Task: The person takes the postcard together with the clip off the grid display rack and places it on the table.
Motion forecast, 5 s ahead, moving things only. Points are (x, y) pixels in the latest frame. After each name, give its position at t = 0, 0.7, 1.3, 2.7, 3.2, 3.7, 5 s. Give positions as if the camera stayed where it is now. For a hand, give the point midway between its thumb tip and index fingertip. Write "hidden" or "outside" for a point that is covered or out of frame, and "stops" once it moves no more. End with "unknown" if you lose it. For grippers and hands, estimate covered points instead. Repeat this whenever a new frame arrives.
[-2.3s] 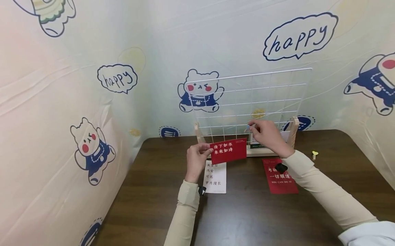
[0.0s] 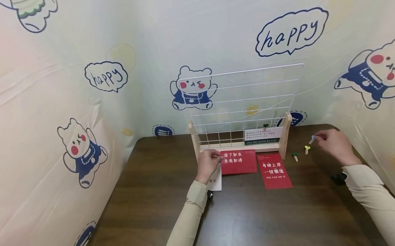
red landscape postcard: (238, 162) (239, 164) (240, 164) (248, 165) stops
blue heart wooden clip: (312, 139) (319, 152) (319, 152) (320, 152) hidden hidden (324, 151)
left hand: (217, 156) (217, 158) (218, 159) (221, 157) (227, 153) (231, 149) (238, 141)
right hand: (310, 137) (321, 152) (319, 152) (319, 146) (304, 140) (291, 138) (265, 127)

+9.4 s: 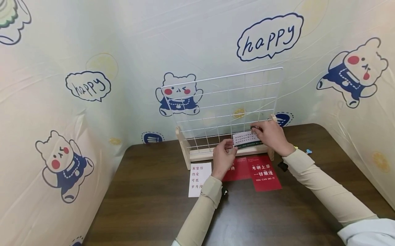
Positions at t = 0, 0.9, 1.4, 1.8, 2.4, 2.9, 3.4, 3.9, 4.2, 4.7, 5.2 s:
white and green postcard: (248, 139) (249, 141) (249, 141) (249, 141) (248, 141) (248, 143) (244, 150) (241, 153) (240, 158) (238, 168) (236, 173)
dark green heart wooden clip: (252, 129) (253, 129) (253, 129) (252, 129) (252, 128) (253, 128) (257, 128) (267, 130) (271, 131) (276, 135) (281, 140)
left hand: (229, 144) (230, 143) (229, 141) (229, 141) (228, 140) (226, 143) (221, 150) (218, 154) (217, 158) (214, 167) (212, 172)
right hand: (246, 128) (247, 128) (247, 128) (246, 128) (246, 126) (247, 126) (252, 127) (262, 129) (266, 130) (273, 134) (278, 137)

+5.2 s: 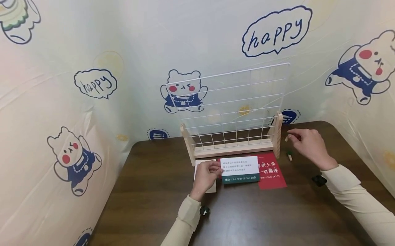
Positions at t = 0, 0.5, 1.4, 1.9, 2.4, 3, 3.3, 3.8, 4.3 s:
white and green postcard: (240, 170) (238, 176) (239, 185) (240, 189) stops
dark green heart wooden clip: (287, 137) (293, 140) (301, 146) (301, 147) (301, 148) (301, 151) (301, 152) (300, 155) (300, 156)
left hand: (217, 169) (215, 175) (214, 183) (215, 189) stops
right hand: (284, 135) (291, 138) (298, 142) (299, 142) (299, 144) (298, 148) (297, 149) stops

